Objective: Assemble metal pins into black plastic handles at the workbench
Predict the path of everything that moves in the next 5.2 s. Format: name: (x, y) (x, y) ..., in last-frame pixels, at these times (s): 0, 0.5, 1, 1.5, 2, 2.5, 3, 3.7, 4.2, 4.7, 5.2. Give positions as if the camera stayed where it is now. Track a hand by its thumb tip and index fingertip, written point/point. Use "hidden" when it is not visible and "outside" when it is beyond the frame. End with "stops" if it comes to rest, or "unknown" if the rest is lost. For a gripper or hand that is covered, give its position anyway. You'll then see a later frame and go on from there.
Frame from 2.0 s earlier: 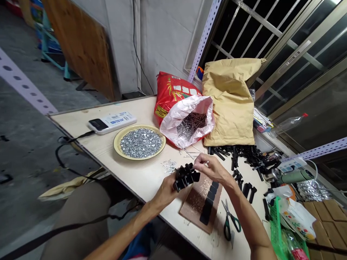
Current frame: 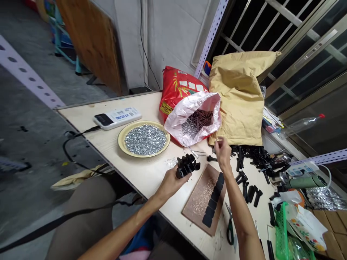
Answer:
bunch of black plastic handles: (187, 165) (195, 171) (191, 170) (186, 163) (192, 168) (192, 163) (196, 162) (213, 165) (203, 164) (200, 165) (196, 163)
thin metal pin: (219, 141) (204, 161) hidden hidden hidden hidden hidden hidden hidden hidden hidden
thin metal pin: hidden hidden (203, 150) (214, 145) (200, 168) hidden hidden hidden hidden hidden hidden
black handle with metal pin: hidden hidden hidden hidden hidden hidden hidden (184, 173) (182, 170) (177, 181) (176, 169)
left hand: (191, 173)/(188, 172) (197, 183)/(197, 177) (187, 182)/(189, 182) (191, 175)/(188, 174) (198, 184)/(196, 180) (200, 169)/(195, 171) (201, 171)/(196, 174) (195, 167)/(185, 178) (194, 162)/(184, 172) (191, 170)/(176, 183) (191, 159)/(188, 166)
right hand: (214, 143)/(215, 139) (209, 161)/(209, 162) (205, 150)/(202, 151) (211, 148)/(210, 139) (202, 170)/(199, 166) (198, 169)/(186, 168) (190, 170)/(192, 164) (204, 168)/(206, 170) (196, 167)/(198, 169) (190, 170)/(195, 165) (192, 184)/(189, 175)

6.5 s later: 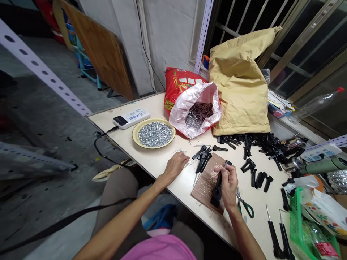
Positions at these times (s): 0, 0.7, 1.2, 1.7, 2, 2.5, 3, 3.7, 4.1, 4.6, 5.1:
black handle with metal pin: (222, 176) (211, 172) (214, 175) (213, 177) (213, 177) (212, 178) (236, 174) (237, 180) (234, 184) hidden hidden
left hand: (189, 160)/(191, 162) (197, 163)/(195, 164) (198, 164)/(196, 164) (201, 166)/(197, 166) (201, 166)/(198, 166) (200, 165)/(197, 167) (203, 173)/(203, 166) (206, 189)/(214, 178) (205, 189)/(213, 178) (206, 190)/(210, 180) (185, 165)/(187, 165)
right hand: (224, 168)/(223, 168) (203, 169)/(198, 166) (203, 169)/(200, 169) (202, 170)/(201, 171) (202, 169)/(201, 172) (202, 170)/(200, 171) (228, 170)/(224, 170) (227, 181)/(224, 183) (227, 181)/(223, 183) outside (199, 182)/(195, 182)

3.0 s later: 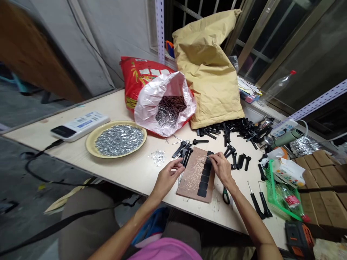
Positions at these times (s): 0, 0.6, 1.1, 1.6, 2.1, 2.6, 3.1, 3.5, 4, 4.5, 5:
black handle with metal pin: (218, 160) (220, 165) (218, 170) hidden hidden hidden hidden hidden hidden hidden hidden
black handle with metal pin: hidden hidden hidden hidden hidden (183, 160) (190, 161) (192, 163) (195, 167) (195, 170) (195, 173)
left hand: (185, 167)/(185, 160) (192, 180)/(198, 169) (191, 181)/(197, 169) (192, 182)/(195, 171) (165, 164)/(167, 163) (163, 155)/(165, 159) (169, 155)/(169, 158) (171, 158)/(167, 158) (173, 162)/(170, 162) (173, 163)/(176, 163) (176, 164)/(177, 165)
right hand: (210, 158)/(207, 159) (211, 169)/(208, 171) (211, 168)/(208, 171) (250, 246)/(252, 252) (182, 177)/(179, 177) (176, 164)/(170, 165) (184, 159)/(175, 155) (181, 161)/(175, 159) (183, 164)/(178, 162) (183, 167)/(179, 166) (182, 168)/(182, 171)

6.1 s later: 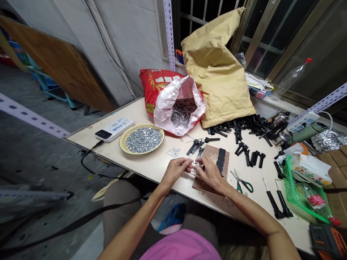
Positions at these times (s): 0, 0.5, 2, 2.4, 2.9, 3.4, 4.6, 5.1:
black handle with metal pin: (205, 168) (234, 163) hidden hidden hidden hidden hidden hidden
black handle with metal pin: hidden (200, 153) (200, 153) (200, 153) (200, 153) (199, 147) (200, 156) (204, 160)
left hand: (193, 161)/(193, 163) (205, 172)/(207, 164) (204, 177)/(210, 168) (185, 166)/(188, 163) (178, 150)/(181, 150) (176, 149)/(179, 150) (184, 152)/(186, 153) (188, 153)/(188, 156)
right hand: (196, 165)/(195, 165) (227, 157)/(224, 157) unknown

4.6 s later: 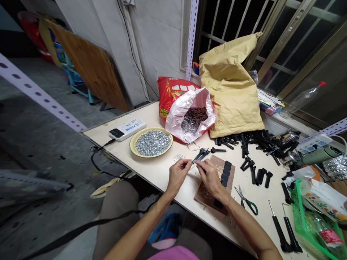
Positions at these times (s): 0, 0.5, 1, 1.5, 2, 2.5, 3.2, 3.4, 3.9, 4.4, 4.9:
black handle with metal pin: (206, 168) (210, 173) (215, 178) (217, 181) (217, 181) (216, 182) (216, 183) (217, 184) (238, 182) (240, 202) (239, 197)
left hand: (191, 162)/(192, 164) (195, 164)/(193, 166) (198, 168)/(194, 170) (200, 172)/(197, 173) (202, 175)/(198, 176) (203, 176)/(198, 179) (203, 175)/(199, 179) (205, 176)/(200, 177) (205, 178)/(205, 174) (207, 187)/(212, 176) (207, 187)/(211, 177)
right hand: (198, 166)/(191, 162) (200, 169)/(195, 167) (200, 170)/(200, 172) (202, 173)/(203, 176) (202, 176)/(203, 178) (202, 178)/(201, 178) (204, 179)/(201, 178) (206, 179)/(204, 178) (228, 173)/(225, 173) (225, 194)/(221, 197) (224, 195)/(221, 199)

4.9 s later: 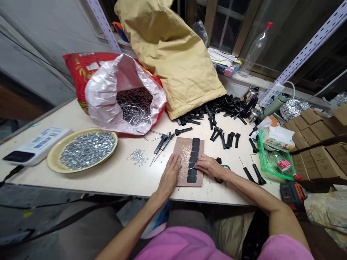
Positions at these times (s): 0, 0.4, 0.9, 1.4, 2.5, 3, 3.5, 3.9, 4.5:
black handle with metal pin: (167, 142) (167, 142) (167, 142) (160, 137) (182, 155) (186, 161) stops
left hand: (179, 167)/(182, 156) (178, 168)/(181, 157) (145, 162)/(150, 157) (160, 155)/(164, 157) (158, 151)/(161, 154) (163, 157)/(163, 155) (164, 158)/(164, 158) (166, 159)/(166, 158) (162, 157)/(163, 157)
right hand: (194, 168)/(194, 171) (262, 226)/(261, 227) (166, 152)/(167, 154) (159, 137)/(158, 139) (171, 156)/(164, 154) (171, 158)/(173, 160) (172, 159)/(174, 162) (172, 159)/(175, 162) (171, 159)/(171, 161)

